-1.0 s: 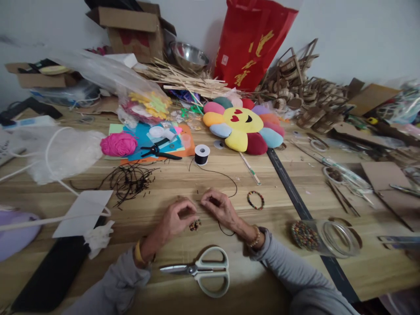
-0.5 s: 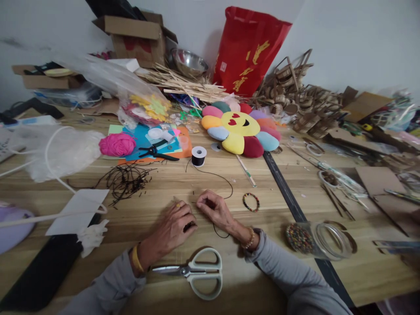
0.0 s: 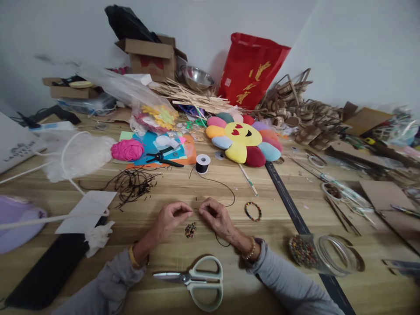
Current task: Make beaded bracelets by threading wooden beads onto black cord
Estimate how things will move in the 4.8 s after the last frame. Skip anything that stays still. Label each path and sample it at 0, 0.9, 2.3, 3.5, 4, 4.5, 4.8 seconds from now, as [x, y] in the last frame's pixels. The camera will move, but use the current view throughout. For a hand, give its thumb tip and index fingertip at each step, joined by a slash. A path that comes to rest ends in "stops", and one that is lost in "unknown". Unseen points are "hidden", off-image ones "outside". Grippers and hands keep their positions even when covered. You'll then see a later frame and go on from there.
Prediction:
left hand: [191, 214]/[191, 214] [191, 214]/[192, 213] [191, 213]/[191, 215] [193, 223]/[191, 227] stops
right hand: [200, 210]/[202, 214] [198, 215]/[199, 218] [196, 219]/[194, 213] [200, 213]/[200, 216] stops

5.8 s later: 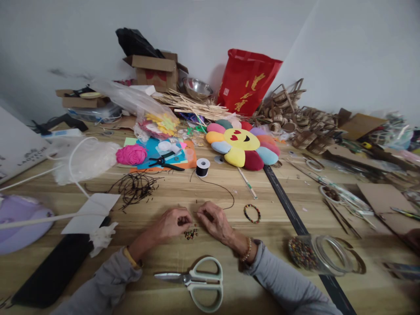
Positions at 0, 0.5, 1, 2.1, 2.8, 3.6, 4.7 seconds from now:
left hand: [189, 223]/[190, 226] [191, 217]/[189, 216] [191, 217]/[189, 217] [191, 217]/[190, 217] [191, 219]/[191, 219] stops
right hand: [200, 214]/[200, 218] [198, 216]/[198, 221] [198, 218]/[197, 222] [196, 218]/[196, 223] [195, 220]/[195, 223] stops

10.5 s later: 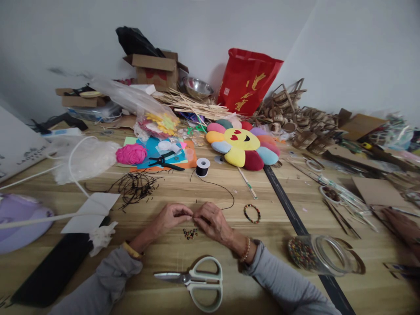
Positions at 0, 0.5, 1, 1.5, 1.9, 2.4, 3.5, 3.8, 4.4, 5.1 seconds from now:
right hand: [195, 219]/[195, 222] [194, 221]/[195, 222] [195, 220]/[195, 221] [195, 221]/[195, 212] [196, 219]/[195, 220] [199, 214]/[198, 217] [202, 209]/[203, 212] [199, 216]/[198, 219] [198, 216]/[197, 221] [196, 217]/[195, 221]

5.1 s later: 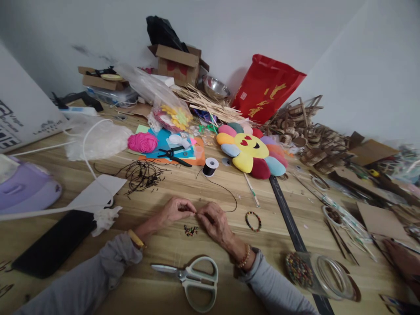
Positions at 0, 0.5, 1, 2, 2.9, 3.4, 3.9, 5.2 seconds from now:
small wooden bead: hidden hidden hidden [189, 218] [196, 210] stops
left hand: [194, 215]/[195, 214] [195, 215]/[193, 216] [194, 209]/[190, 210] [187, 221]/[187, 222] [195, 212]/[193, 211] stops
right hand: [200, 215]/[198, 218] [197, 218]/[196, 217] [206, 214]/[203, 208] [203, 213]/[201, 216] [205, 212]/[203, 216] [204, 212]/[202, 216] [203, 213]/[201, 217] [201, 215]/[199, 218]

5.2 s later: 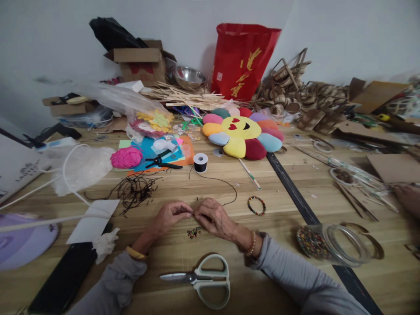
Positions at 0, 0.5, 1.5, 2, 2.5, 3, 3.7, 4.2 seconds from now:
left hand: [192, 216]/[191, 214] [193, 220]/[191, 218] [188, 210]/[185, 213] [193, 218]/[190, 220] [191, 225]/[189, 226] [189, 230]/[193, 232] [191, 223]/[192, 225] [189, 218]/[188, 215]

